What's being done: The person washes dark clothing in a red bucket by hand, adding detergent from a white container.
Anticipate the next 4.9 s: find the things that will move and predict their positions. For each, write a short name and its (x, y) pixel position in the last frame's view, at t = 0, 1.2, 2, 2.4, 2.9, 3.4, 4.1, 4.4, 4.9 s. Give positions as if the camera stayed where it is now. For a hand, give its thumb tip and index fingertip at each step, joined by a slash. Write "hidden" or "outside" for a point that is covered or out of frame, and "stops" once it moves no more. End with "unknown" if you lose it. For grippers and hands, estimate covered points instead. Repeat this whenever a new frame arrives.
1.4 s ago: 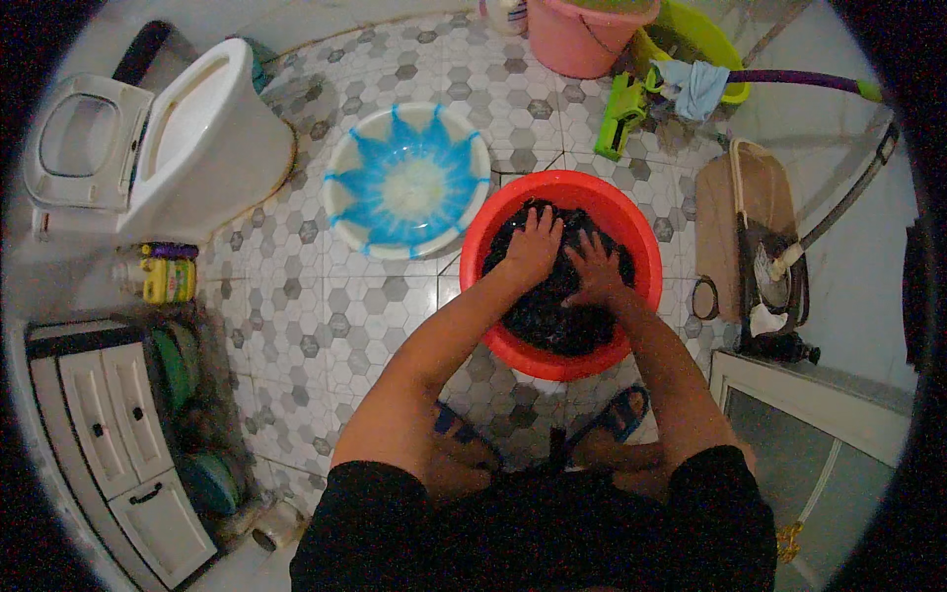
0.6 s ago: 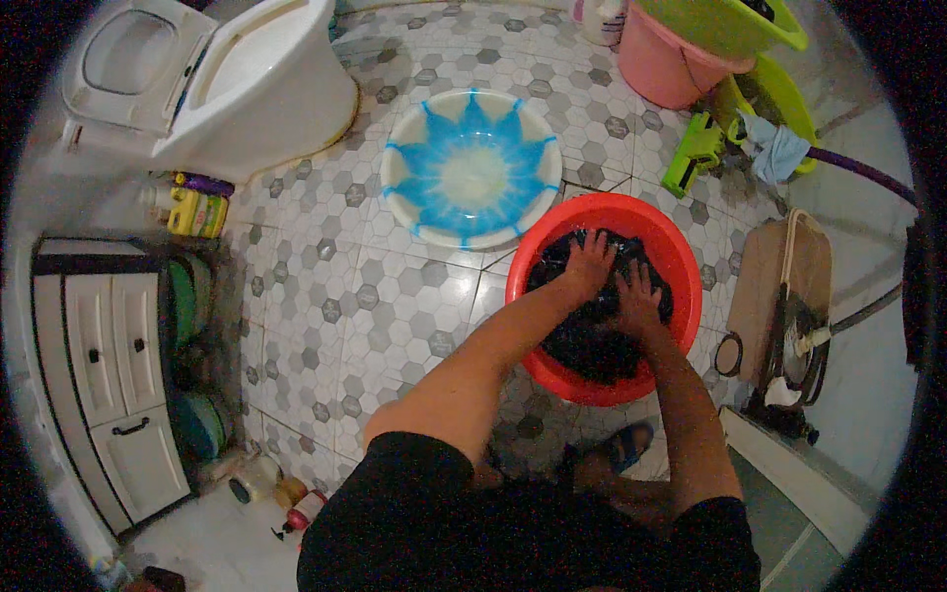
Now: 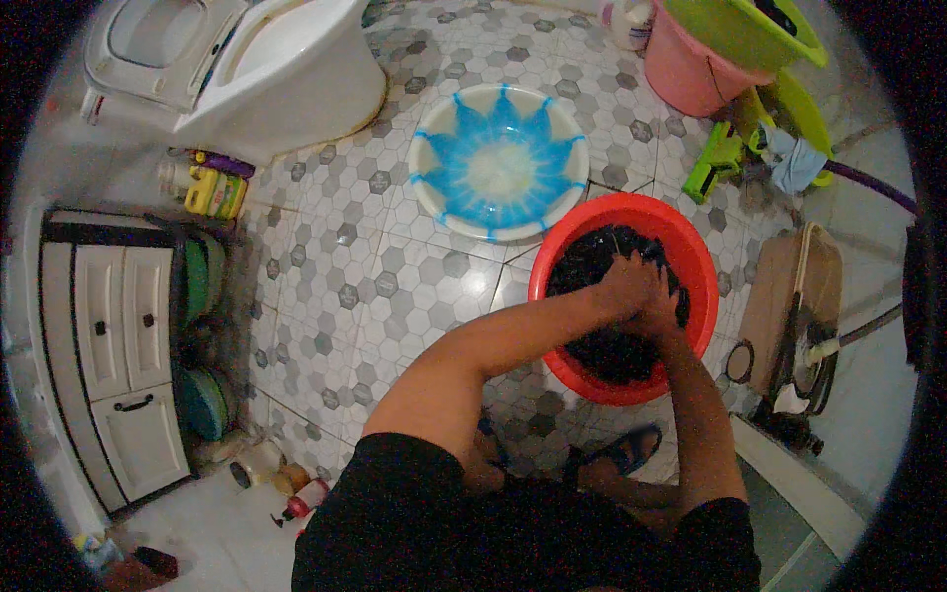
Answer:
red plastic basin: (623, 299) (627, 297) (652, 286) (665, 281) (674, 280) (678, 289) stops
dark wet clothing: (614, 303) (621, 302) (660, 289) (673, 281) (674, 277) (657, 283) (672, 301) stops
left hand: (644, 287)/(646, 274) (534, 268)/(523, 260) (561, 252)/(545, 248) (573, 245)/(557, 245) (589, 250)/(573, 252) (595, 220)/(585, 228) (638, 276)/(637, 269) (560, 275)/(562, 261) (328, 471)/(314, 458)
right hand: (617, 325)/(637, 267) (622, 327)/(639, 272) (649, 314)/(665, 260) (659, 310)/(675, 257) (659, 317)/(679, 264) (657, 307)/(678, 256) (701, 253)/(703, 216) (703, 240)/(703, 206) (688, 260)/(685, 227)

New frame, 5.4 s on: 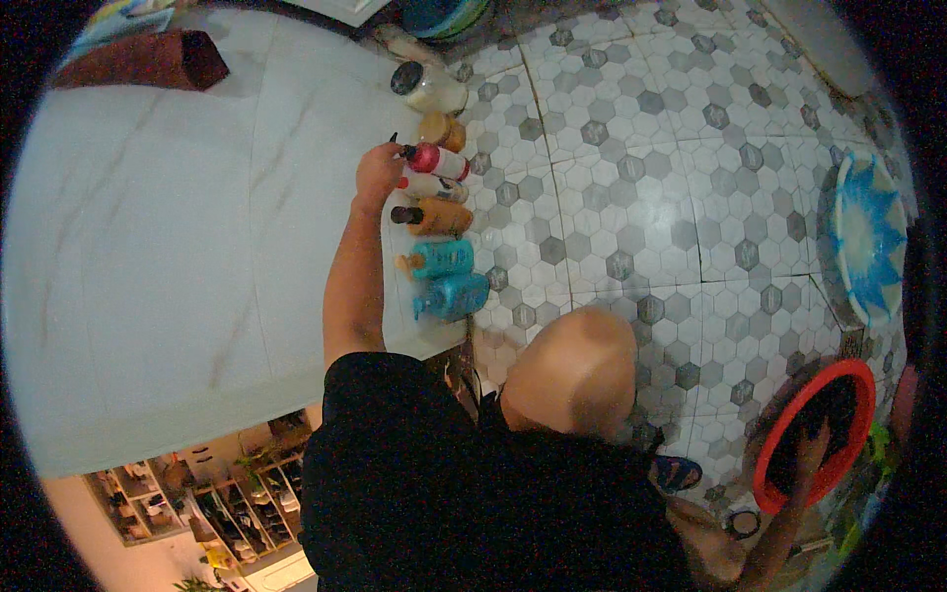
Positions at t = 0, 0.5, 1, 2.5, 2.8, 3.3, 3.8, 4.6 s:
clear jar of white detergent: (435, 90) (444, 87) (435, 96) (861, 242) (862, 389) (827, 461) (823, 453) (814, 471)
black jar lid: (407, 78) (412, 72) (407, 74) (866, 188) (885, 348) (867, 454) (849, 424) (847, 457)
left hand: (405, 161)/(403, 151) (433, 85)/(414, 76) (424, 75)/(398, 69) (858, 193)/(855, 137) (881, 350)/(890, 304) (848, 458)/(877, 429) (863, 425)/(857, 400) (822, 457)/(859, 433)
right hand: (808, 430)/(828, 413) (807, 458)/(828, 440) (798, 476)/(821, 457) (840, 431)/(852, 438) (842, 469)/(838, 427) (825, 491)/(831, 455) (819, 495)/(826, 471) (808, 499)/(815, 475)

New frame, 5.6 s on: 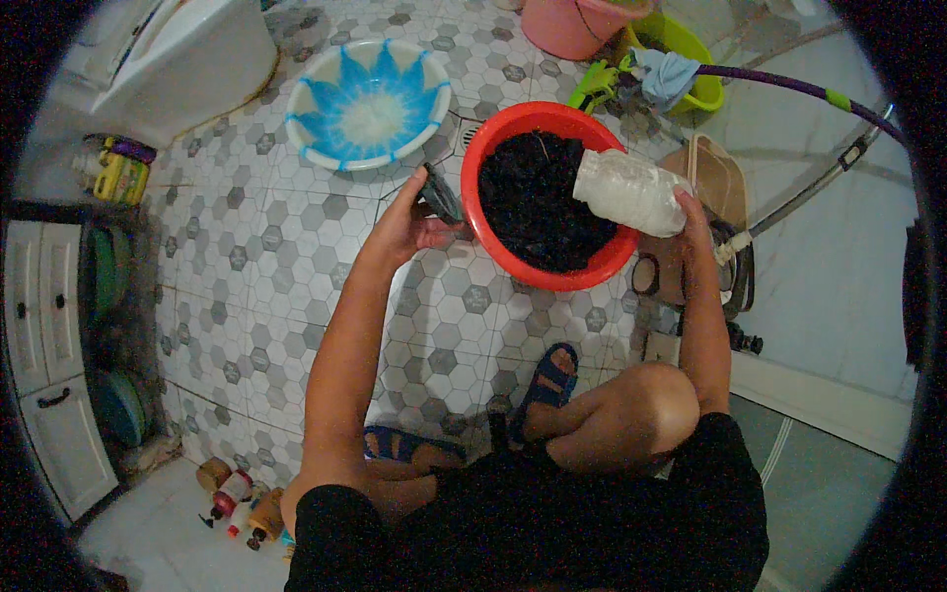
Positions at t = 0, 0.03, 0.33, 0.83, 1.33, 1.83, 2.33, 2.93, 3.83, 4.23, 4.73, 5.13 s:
clear jar of white detergent: (632, 192) (630, 193) (640, 206) (635, 204) (651, 187) (658, 197) (644, 199) (630, 215) (649, 201) (609, 195) (598, 202) (598, 205)
black jar lid: (441, 197) (437, 197) (423, 192) (406, 195) (412, 193) (417, 198) (449, 198) (448, 199) (444, 205) (535, 159) (553, 171) (565, 176)
left hand: (421, 168)/(450, 188) (417, 168)/(447, 188) (399, 167)/(427, 184) (384, 171)/(413, 188) (382, 174)/(411, 189) (392, 175)/(421, 190) (426, 175)/(452, 188) (423, 174)/(451, 184) (423, 184)/(449, 184) (563, 185)/(530, 125) (576, 192)/(542, 145) (564, 214)/(577, 138)
right hand: (685, 188)/(669, 183) (683, 188)/(667, 183) (683, 199)/(671, 192) (688, 204)/(672, 198) (691, 184)/(677, 178) (704, 217)/(679, 199) (695, 218)/(676, 200) (675, 218)/(665, 205) (686, 224)/(654, 197) (668, 211)/(633, 186) (650, 212)/(620, 189) (644, 207)/(611, 193)

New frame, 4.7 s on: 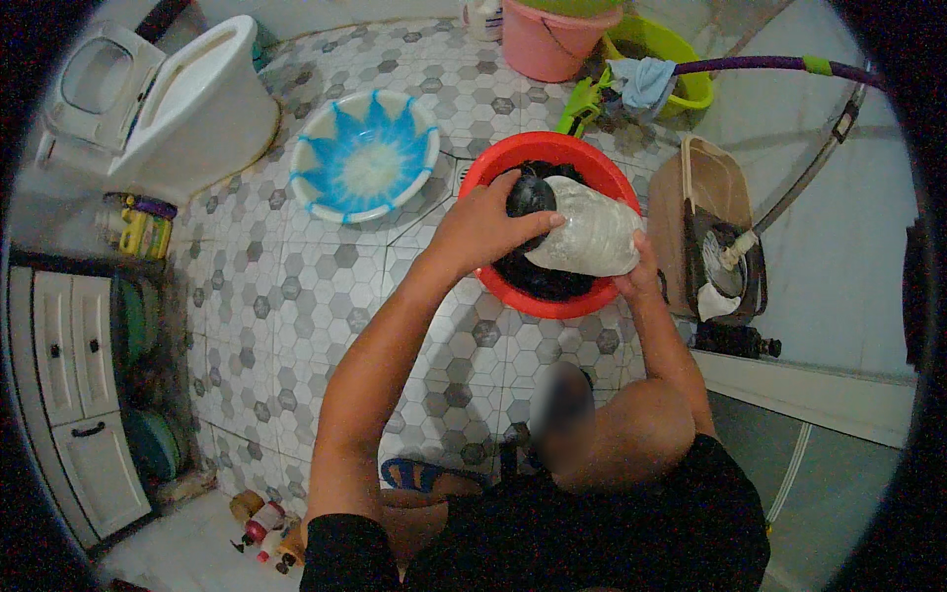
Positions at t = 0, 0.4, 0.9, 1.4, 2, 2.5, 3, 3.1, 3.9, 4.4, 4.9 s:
clear jar of white detergent: (584, 228) (585, 231) (566, 233) (554, 209) (485, 160) (208, 391) (210, 479) (214, 485) stops
black jar lid: (530, 206) (540, 210) (511, 221) (479, 211) (397, 176) (176, 427) (187, 487) (190, 494) (192, 499) (200, 496) (200, 496)
left hand: (552, 224)/(519, 181) (544, 247)/(546, 170) (520, 263)/(515, 171) (499, 248)/(485, 163) (430, 224)/(404, 146) (219, 395)/(196, 377) (208, 479)/(189, 490) (210, 486)/(193, 496) (201, 497)/(192, 498) (205, 368)/(196, 359) (496, 245)/(496, 211)
right hand: (642, 229)/(613, 209) (637, 224)/(604, 214) (619, 214)/(586, 208) (612, 188)/(580, 183) (547, 185)/(547, 133) (473, 192)/(463, 180) (511, 206)/(510, 192) (516, 206)/(513, 194) (549, 214)/(554, 202) (578, 275)/(582, 233) (539, 263)/(543, 220)

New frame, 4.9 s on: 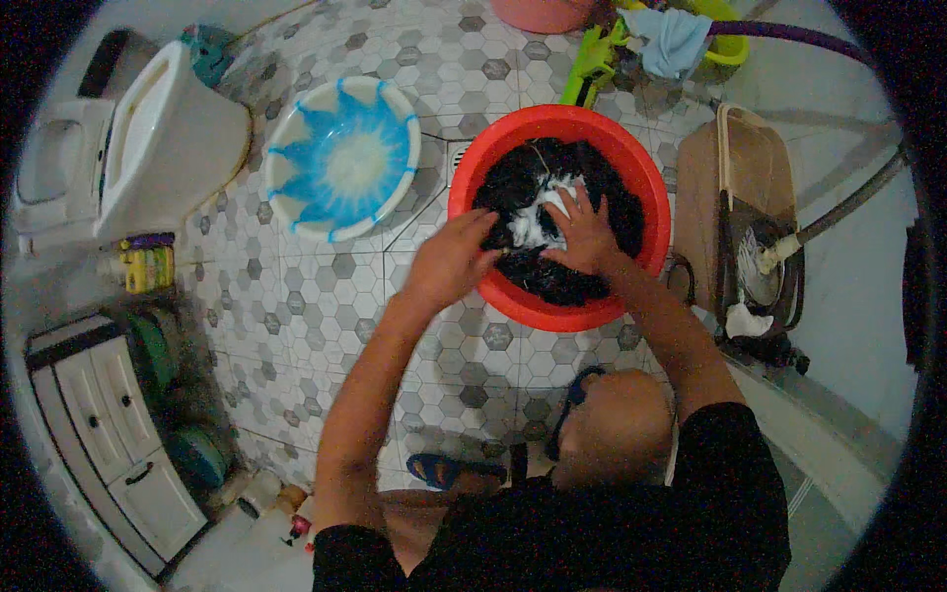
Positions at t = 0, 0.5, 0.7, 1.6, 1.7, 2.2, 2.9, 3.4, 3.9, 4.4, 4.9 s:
dark wet clothing: (558, 222) (553, 218) (550, 221) (553, 214) (550, 217) (550, 214) (551, 220) (583, 187) (550, 222) stops
left hand: (488, 260)/(485, 218) (533, 231)/(528, 191) (530, 233)/(526, 202) (547, 208)/(555, 173) (542, 211)/(551, 179) (541, 195)/(544, 161) (548, 182)/(555, 193) (579, 161)/(583, 144) (512, 206)/(515, 186) (537, 215)/(539, 174) (539, 206)/(536, 164)
right hand: (545, 256)/(547, 205) (539, 263)/(544, 208) (542, 267)/(541, 218) (557, 231)/(575, 192) (557, 228)/(578, 190) (571, 221)/(592, 178) (568, 215)/(570, 186) (622, 203)/(626, 164) (591, 207)/(596, 180) (547, 221)/(570, 185) (551, 213)/(568, 195)

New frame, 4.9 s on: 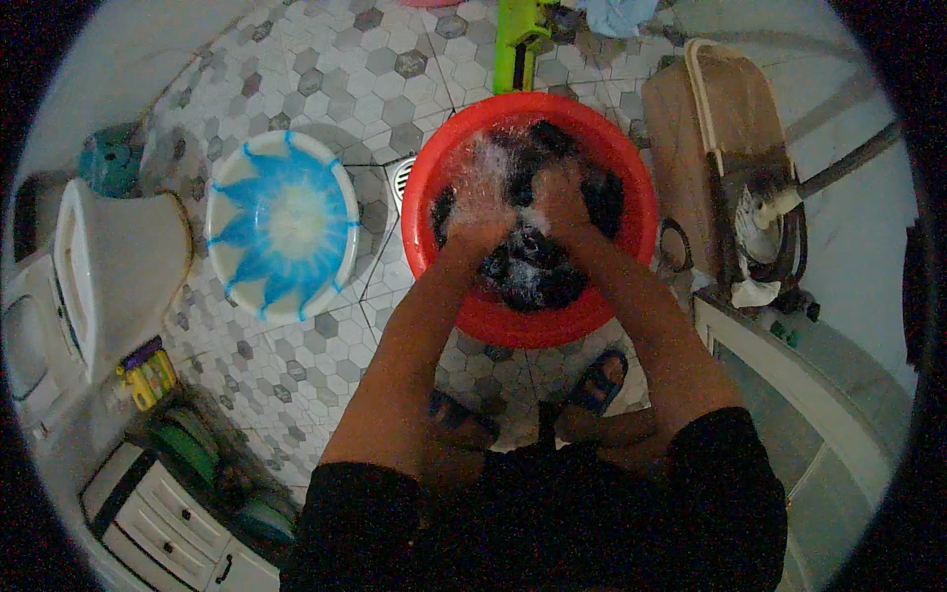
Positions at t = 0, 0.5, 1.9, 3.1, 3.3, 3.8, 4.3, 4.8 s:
left hand: (504, 204)/(488, 159) (529, 259)/(517, 197) (489, 229)/(476, 179) (491, 168)/(477, 160) (521, 204)/(499, 164) (541, 227)/(525, 182) (525, 184)/(513, 158) (476, 190)/(469, 168)
right hand: (519, 204)/(531, 178) (526, 259)/(527, 204) (508, 200)/(503, 149) (591, 198)/(584, 156) (558, 236)/(556, 160) (547, 225)/(541, 177) (550, 204)/(548, 176) (584, 227)/(581, 170)

